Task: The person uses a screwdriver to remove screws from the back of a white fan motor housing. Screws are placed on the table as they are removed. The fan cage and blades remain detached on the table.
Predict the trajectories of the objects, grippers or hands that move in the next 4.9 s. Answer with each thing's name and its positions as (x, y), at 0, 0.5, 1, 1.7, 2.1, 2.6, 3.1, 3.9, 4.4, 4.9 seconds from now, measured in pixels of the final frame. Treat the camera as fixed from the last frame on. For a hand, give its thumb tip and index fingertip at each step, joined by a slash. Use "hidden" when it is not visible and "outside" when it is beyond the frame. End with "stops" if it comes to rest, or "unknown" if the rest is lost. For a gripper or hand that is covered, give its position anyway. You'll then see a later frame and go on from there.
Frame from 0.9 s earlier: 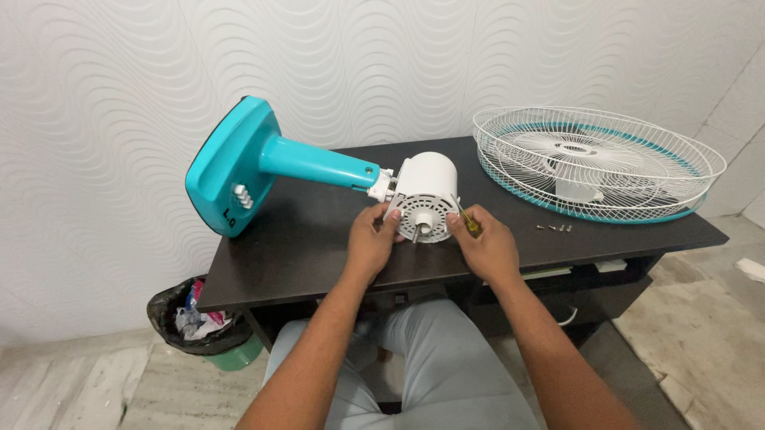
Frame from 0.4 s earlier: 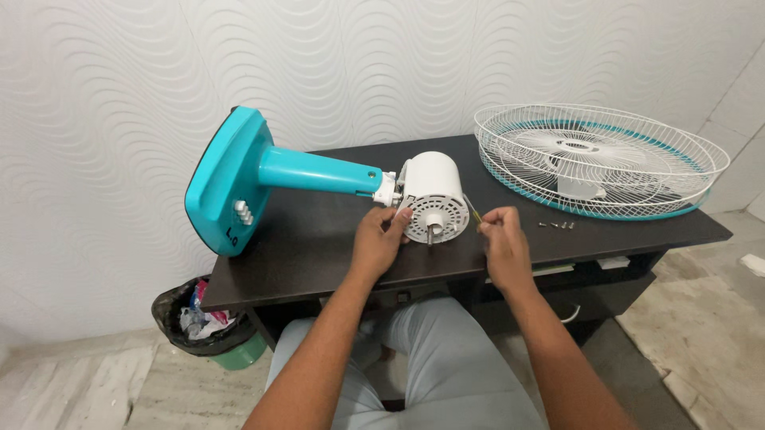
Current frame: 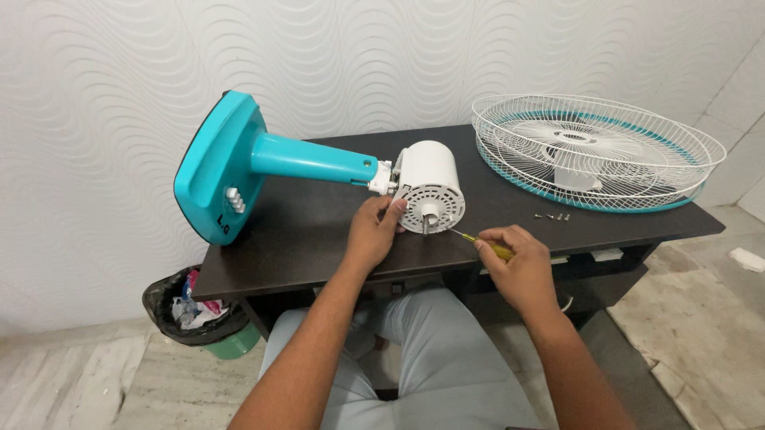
yellow-handled screwdriver: (483, 244) (473, 249) (468, 249) (479, 225) (473, 221) (471, 220) (505, 201) (469, 206) (474, 210) (483, 214)
left hand: (404, 201)/(404, 210) (403, 201)/(406, 208) (403, 204)/(406, 207) (402, 203)/(382, 199) (412, 213)/(403, 200) (412, 211)/(410, 214) (411, 211)/(414, 212) (412, 208)/(416, 210) (411, 206)/(416, 200) (413, 205)/(418, 192)
right hand: (479, 243)/(483, 238) (469, 249)/(473, 242) (461, 250)/(464, 242) (477, 227)/(476, 217) (475, 224)/(472, 215) (477, 223)/(474, 212) (501, 202)/(498, 198) (462, 211)/(470, 203) (461, 212)/(472, 211) (463, 215)/(472, 219)

